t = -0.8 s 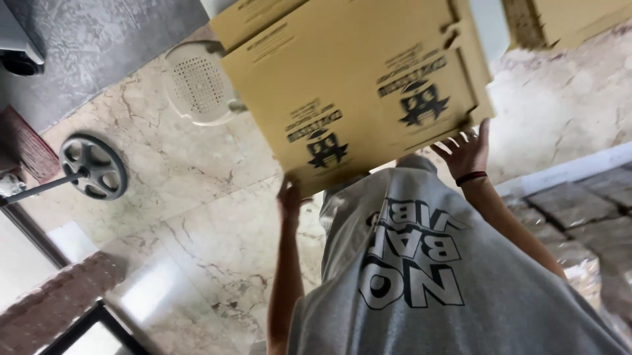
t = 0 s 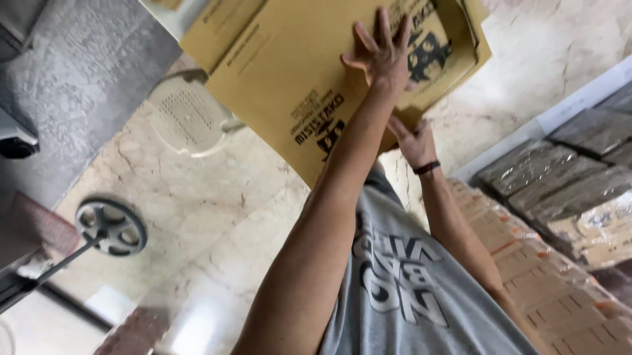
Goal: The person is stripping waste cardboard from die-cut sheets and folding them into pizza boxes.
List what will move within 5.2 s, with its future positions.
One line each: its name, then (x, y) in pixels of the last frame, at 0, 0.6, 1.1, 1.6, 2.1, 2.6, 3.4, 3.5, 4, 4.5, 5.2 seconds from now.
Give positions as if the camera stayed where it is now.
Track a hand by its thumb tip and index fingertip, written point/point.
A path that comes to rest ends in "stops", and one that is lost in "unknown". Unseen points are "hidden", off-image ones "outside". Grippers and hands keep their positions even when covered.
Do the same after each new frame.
printed brown die-cut cardboard sheets: (344, 59) (351, 65) (355, 66) (345, 80) (341, 83) (342, 84) (356, 61) (348, 52) (348, 49) (332, 59) (319, 61)
left hand: (414, 86)/(406, 13) (375, 138)/(357, 84) (364, 133)/(355, 92) (363, 152)/(343, 98) (360, 159)/(334, 105) (358, 162)/(334, 107) (318, 162)/(324, 168) (316, 160)/(321, 166) (299, 153)/(315, 158) (285, 148)/(305, 150) (278, 137)/(295, 144)
right hand: (388, 114)/(397, 128) (381, 148)/(388, 150) (373, 145)/(382, 148) (347, 177)/(348, 187) (346, 174)/(346, 186) (341, 177)/(337, 179) (316, 149)/(342, 150) (311, 155)/(342, 152) (302, 138)/(332, 141) (278, 139)/(309, 143) (274, 140)/(298, 144)

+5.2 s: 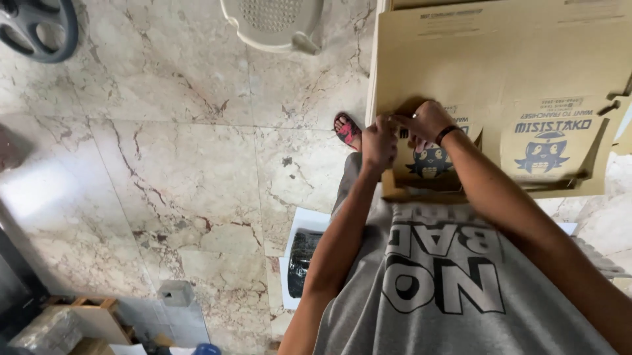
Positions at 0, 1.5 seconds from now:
printed brown die-cut cardboard sheets: (504, 99) (516, 108)
left hand: (384, 113)/(393, 132) (401, 134)/(391, 134)
right hand: (390, 117)/(410, 141) (427, 110)/(443, 125)

